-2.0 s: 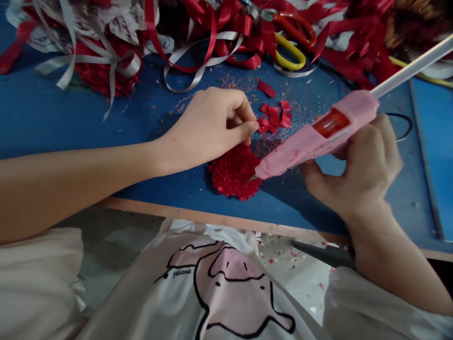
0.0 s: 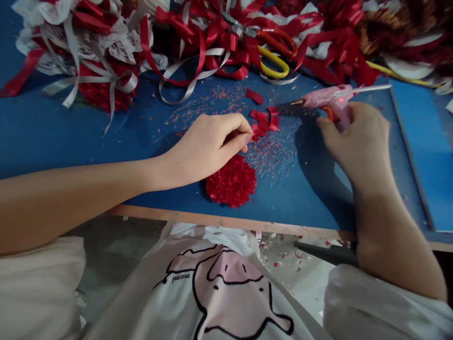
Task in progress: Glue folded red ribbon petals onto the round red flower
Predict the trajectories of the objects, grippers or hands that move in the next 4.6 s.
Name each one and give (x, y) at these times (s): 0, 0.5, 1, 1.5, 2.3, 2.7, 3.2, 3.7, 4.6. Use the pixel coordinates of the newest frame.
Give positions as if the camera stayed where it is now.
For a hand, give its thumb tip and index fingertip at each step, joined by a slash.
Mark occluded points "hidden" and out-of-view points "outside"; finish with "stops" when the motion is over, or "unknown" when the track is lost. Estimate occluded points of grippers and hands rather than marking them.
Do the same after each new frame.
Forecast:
pink hot glue gun: (313, 121) (330, 105) stops
round red ribbon flower: (231, 180) (231, 180) (231, 180) (230, 184) (237, 164) (235, 164) (235, 164) (246, 151) (267, 137)
folded red ribbon petal: (253, 135) (257, 137) (263, 143) (278, 145) (251, 166) (247, 167) (246, 168) hidden hidden
left hand: (252, 136)/(251, 147) (257, 141)/(254, 143) (262, 142)/(262, 148) (243, 158)/(236, 157) (246, 144)/(242, 138) (249, 144)/(244, 140) (247, 144)/(243, 141) (250, 126)/(246, 127) (259, 138)/(259, 122)

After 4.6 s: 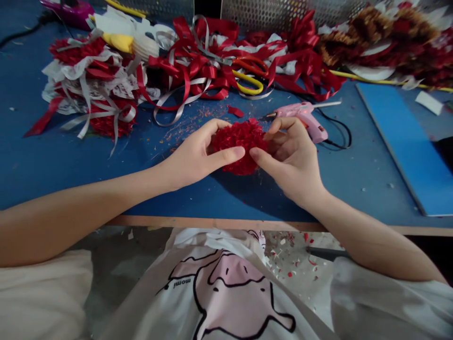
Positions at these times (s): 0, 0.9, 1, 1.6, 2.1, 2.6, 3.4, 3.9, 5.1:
round red ribbon flower: (239, 146) (217, 169) (218, 174) (234, 146) (229, 141) (235, 128) (225, 117) (224, 145) (215, 178)
left hand: (238, 147)/(237, 134) (207, 159)/(237, 139) (207, 163)/(237, 149) (222, 144)/(234, 119) (222, 139)/(227, 115) (231, 139)/(228, 106) (230, 129)/(218, 93) (218, 144)/(230, 123) (240, 151)/(259, 148)
right hand: (249, 152)/(262, 135) (294, 114)/(316, 134) (299, 110)/(320, 128) (255, 147)/(253, 157) (302, 108)/(296, 126) (238, 163)/(238, 154) (260, 135)/(254, 144) (319, 98)/(330, 140) (274, 149)/(256, 117)

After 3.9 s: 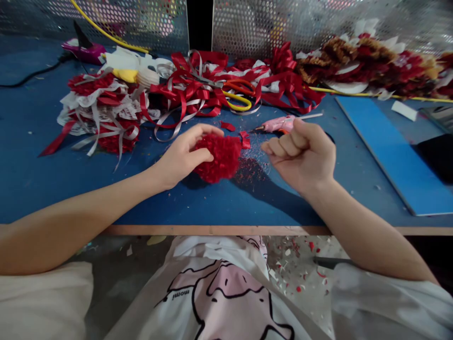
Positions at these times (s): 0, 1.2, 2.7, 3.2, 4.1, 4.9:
round red ribbon flower: (217, 157) (210, 187) stops
small red ribbon piece: (228, 126) (228, 126) (228, 126) (228, 126) hidden (243, 170)
left hand: (212, 156)/(222, 137) (230, 162)/(245, 158) (194, 118)/(198, 107) (206, 134)/(216, 138) (230, 123)/(229, 125) (235, 162)/(236, 170)
right hand: (290, 116)/(308, 149) (257, 159)/(241, 133) (261, 147)/(250, 147) (305, 115)/(296, 122) (287, 134)/(291, 135) (279, 142)/(286, 133)

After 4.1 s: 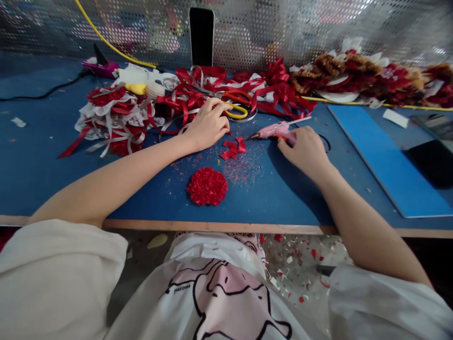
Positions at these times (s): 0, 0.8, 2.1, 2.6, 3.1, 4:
pink hot glue gun: (279, 131) (269, 131) (261, 141) (267, 144) (272, 133) (272, 133)
left hand: (227, 130)/(227, 132) (230, 165)/(232, 172) (232, 172)/(232, 175) (232, 171)/(232, 175) (229, 153)/(229, 167) (229, 157)/(229, 166)
right hand: (280, 140)/(285, 141) (272, 147)/(278, 139) (269, 152)/(268, 141) (277, 148)/(272, 131) (274, 144)/(282, 124) (255, 174)/(246, 173)

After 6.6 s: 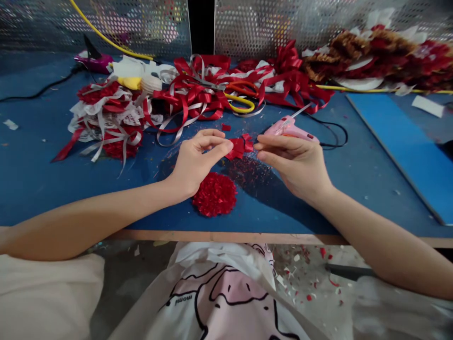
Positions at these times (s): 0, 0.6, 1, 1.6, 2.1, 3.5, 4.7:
small red ribbon piece: (236, 148) (237, 149) (238, 149) (238, 149) (238, 149) (241, 153) (244, 160)
left hand: (232, 146)/(231, 149) (231, 148)/(228, 154) (233, 149)/(231, 153) (233, 150)/(232, 151) (233, 150)/(232, 152) (237, 154)/(236, 156) (241, 159)/(239, 163)
right hand: (256, 156)/(259, 139) (256, 152)/(264, 155) (270, 143)/(267, 165) (272, 143)/(272, 161) (262, 155)/(266, 152) (254, 162)/(250, 155) (246, 166)/(246, 166)

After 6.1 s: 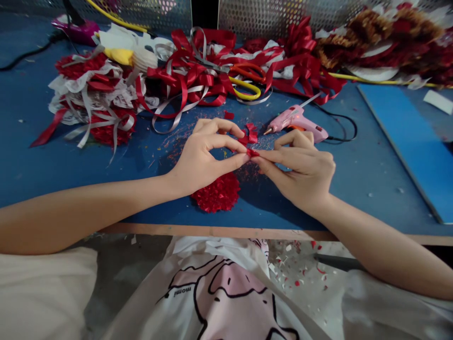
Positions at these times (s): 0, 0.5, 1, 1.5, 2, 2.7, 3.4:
small red ribbon piece: (251, 154) (253, 152) (253, 156) (252, 159) (248, 164) (252, 163) (250, 153)
left hand: (243, 156)/(245, 156) (242, 158)/(252, 160) (249, 156)/(250, 157) (251, 163)/(250, 160) (243, 165)/(243, 167) (246, 166)/(249, 167) (247, 157)/(247, 154)
right hand: (256, 156)/(249, 160) (257, 154)/(251, 154) (256, 156)/(249, 157) (257, 160)/(246, 156) (252, 163)/(248, 165) (252, 162)/(249, 165) (259, 164)/(259, 174)

